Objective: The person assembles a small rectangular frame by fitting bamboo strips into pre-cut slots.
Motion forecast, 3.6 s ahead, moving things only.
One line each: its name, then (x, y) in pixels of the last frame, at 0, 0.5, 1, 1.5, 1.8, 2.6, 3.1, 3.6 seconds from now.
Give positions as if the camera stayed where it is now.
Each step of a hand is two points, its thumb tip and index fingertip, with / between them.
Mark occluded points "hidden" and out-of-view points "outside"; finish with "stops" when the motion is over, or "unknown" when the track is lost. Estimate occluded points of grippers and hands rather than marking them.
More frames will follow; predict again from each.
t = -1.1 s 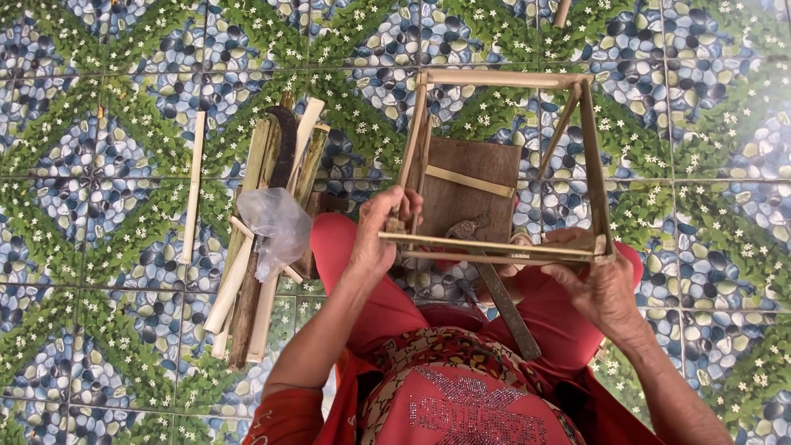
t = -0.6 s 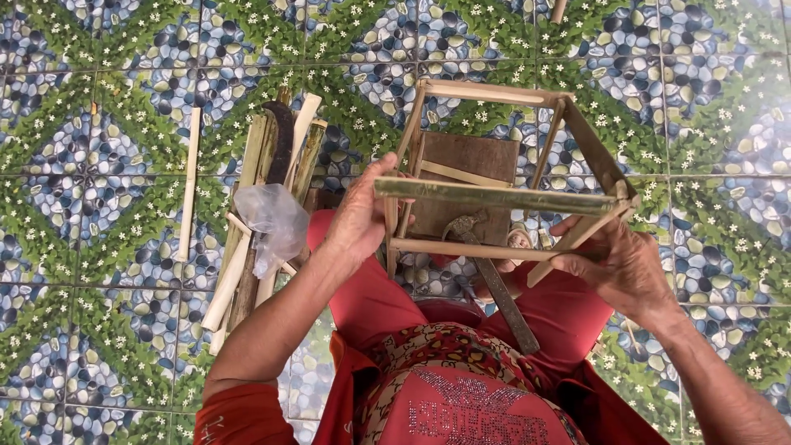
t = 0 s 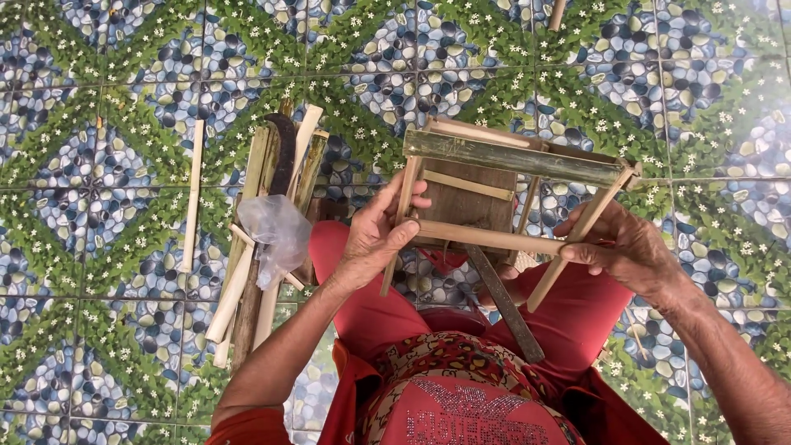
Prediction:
rectangular bamboo frame: (501, 204) (487, 202) (485, 197) (475, 213) (468, 210) (472, 190) stops
left hand: (416, 223)/(407, 170) (407, 217)/(399, 170) (411, 204)/(405, 165) (406, 219)/(398, 180) (402, 214)/(393, 178) (414, 197)/(395, 160) (434, 204)/(387, 154) (543, 232)/(541, 207)
right hand: (567, 253)/(568, 229) (559, 239)/(562, 221) (546, 238)/(550, 213) (543, 242)/(544, 226) (532, 235)/(539, 210) (540, 216)/(541, 200) (537, 217)/(538, 200) (535, 217)/(535, 197)

